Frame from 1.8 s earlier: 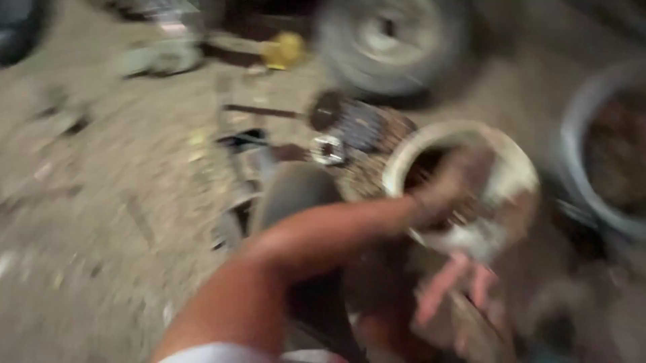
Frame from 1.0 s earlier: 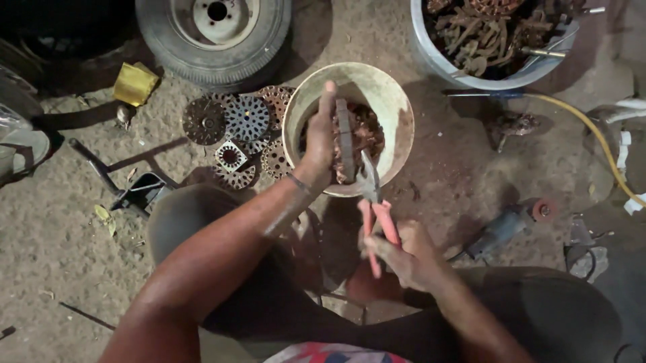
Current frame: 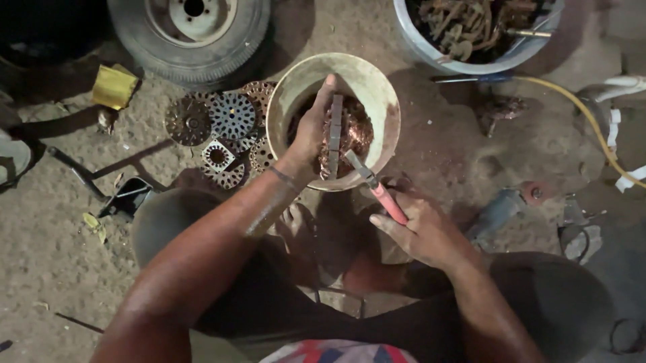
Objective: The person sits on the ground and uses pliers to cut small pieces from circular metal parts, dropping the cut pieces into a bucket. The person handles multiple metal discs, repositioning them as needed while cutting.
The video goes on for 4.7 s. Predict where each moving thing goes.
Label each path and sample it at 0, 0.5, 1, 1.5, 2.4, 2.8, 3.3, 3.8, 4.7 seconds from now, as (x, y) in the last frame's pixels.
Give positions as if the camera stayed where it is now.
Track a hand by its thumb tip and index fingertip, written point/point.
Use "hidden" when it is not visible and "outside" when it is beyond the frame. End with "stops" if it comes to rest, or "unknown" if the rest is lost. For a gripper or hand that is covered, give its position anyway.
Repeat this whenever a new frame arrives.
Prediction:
pink-handled pliers: (376, 187) (377, 188) (352, 214) (355, 199) (349, 189) (363, 182) (367, 187) (375, 185) (359, 203)
round metal stator disc with copper windings: (334, 137) (341, 137) (335, 130) (322, 105) (322, 135) (317, 133) (324, 139) (330, 142) (325, 141)
left hand: (329, 77)/(355, 100) (331, 80)/(340, 104) (300, 85)/(348, 106) (285, 47)/(296, 91) (311, 77)/(335, 97) (315, 79)/(337, 108) (327, 91)/(331, 104) (332, 91)/(347, 109) (324, 93)/(346, 119)
right hand: (374, 218)/(372, 186) (379, 222)/(399, 217) (364, 260)/(333, 227) (349, 231)/(343, 229) (360, 239)/(339, 222) (365, 220)/(378, 219) (373, 218)/(377, 187) (381, 216)/(384, 188) (362, 227)/(378, 238)

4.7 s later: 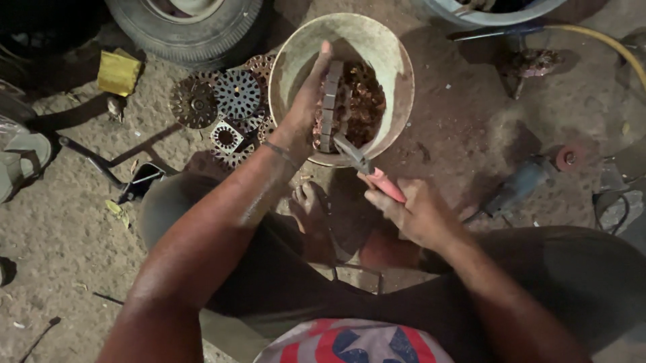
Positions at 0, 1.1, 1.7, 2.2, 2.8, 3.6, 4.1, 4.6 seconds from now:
pink-handled pliers: (370, 171) (366, 163) (367, 174) (454, 120) (370, 157) (384, 134) (387, 132) (374, 134)
round metal stator disc with copper windings: (330, 106) (321, 90) (319, 103) (312, 103) (315, 99) (332, 104) (330, 108) (337, 113)
left hand: (323, 50)/(353, 80) (271, 28)/(305, 50) (292, 39)/(338, 74) (300, 44)/(354, 71) (295, 37)/(343, 72) (314, 42)/(333, 78) (325, 46)/(377, 82) (332, 51)/(381, 82)
right hand: (373, 197)/(391, 207) (364, 196)/(379, 186) (386, 218)/(358, 193) (436, 175)/(422, 172) (385, 206)/(370, 196) (380, 169)/(376, 179) (387, 170)/(394, 135) (382, 165)/(382, 138)

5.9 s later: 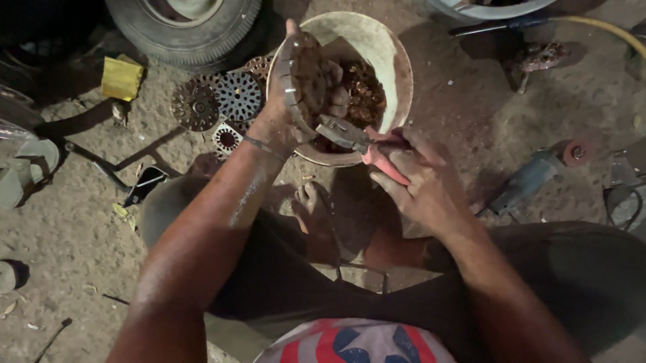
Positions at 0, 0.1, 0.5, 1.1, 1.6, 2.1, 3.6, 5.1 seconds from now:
pink-handled pliers: (367, 146) (369, 143) (372, 155) (348, 181) (373, 147) (379, 155) (393, 137) (350, 181)
round metal stator disc with copper windings: (304, 86) (308, 88) (315, 98) (313, 91) (306, 86) (336, 86) (337, 95) (300, 85)
left hand: (284, 22)/(332, 47) (293, 26)/(333, 43) (306, 45)/(334, 68) (288, 42)/(338, 90) (293, 29)/(333, 47) (316, 41)/(329, 61) (328, 44)/(353, 58) (266, 30)/(328, 70)
right hand: (374, 179)/(377, 148) (374, 173)/(375, 143) (378, 180)/(396, 163) (374, 216)/(343, 207) (374, 178)/(375, 150) (387, 186)/(405, 173) (400, 159)/(408, 146) (367, 216)/(338, 196)

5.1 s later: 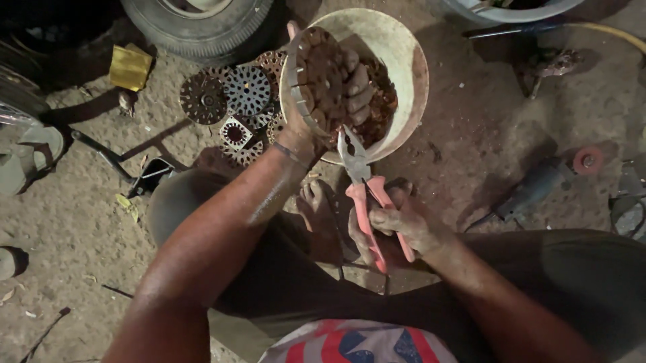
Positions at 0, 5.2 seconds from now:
round metal stator disc with copper windings: (317, 83) (368, 75)
left hand: (285, 26)/(345, 69) (374, 58)/(383, 39)

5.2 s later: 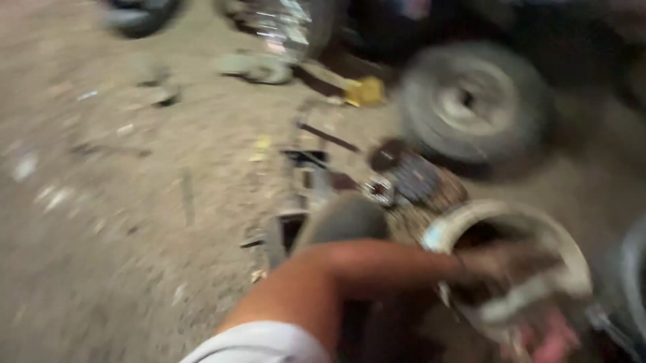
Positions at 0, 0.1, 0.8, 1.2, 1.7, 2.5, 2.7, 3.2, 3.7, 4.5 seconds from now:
pink-handled pliers: hidden (544, 346) (530, 340) (499, 334) (493, 333) (491, 331) (493, 339) (506, 322) (496, 333) (516, 332)
round metal stator disc with copper windings: (525, 270) (514, 264) (511, 270) (518, 267) (520, 267) (507, 263) (514, 277) (514, 258) (517, 267) (499, 215)
left hand: (550, 271)/(558, 262) (537, 266)/(553, 249) (549, 250)/(533, 259) (554, 243)/(550, 258) (540, 234)/(560, 262) (539, 227)/(536, 252) (534, 236)/(552, 276) (540, 224)/(554, 251) (544, 235)/(551, 258) (500, 173)/(509, 212)

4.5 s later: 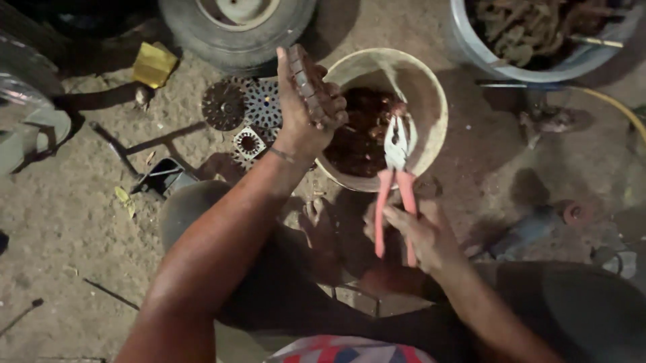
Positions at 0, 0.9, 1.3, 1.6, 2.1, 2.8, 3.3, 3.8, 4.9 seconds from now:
pink-handled pliers: (396, 169) (393, 172) (398, 182) (373, 200) (372, 182) (422, 174) (375, 187) (400, 166) (364, 193)
round metal stator disc with copper windings: (311, 88) (349, 111) (360, 125) (350, 115) (335, 100) (336, 106) (337, 110) (352, 116) (341, 118)
left hand: (275, 51)/(316, 78) (342, 63)/(365, 82) (358, 82)/(364, 104) (331, 68)/(368, 96) (309, 59)/(344, 82) (314, 60)/(372, 81) (314, 62)/(358, 90) (348, 68)/(379, 93) (336, 75)/(376, 112)
right hand: (390, 220)/(375, 209) (398, 209)/(403, 176) (406, 211)/(417, 189) (381, 229)/(363, 225) (369, 215)/(365, 201) (419, 217)/(410, 226) (380, 241)/(363, 229) (405, 201)/(403, 176) (372, 231)/(367, 240)

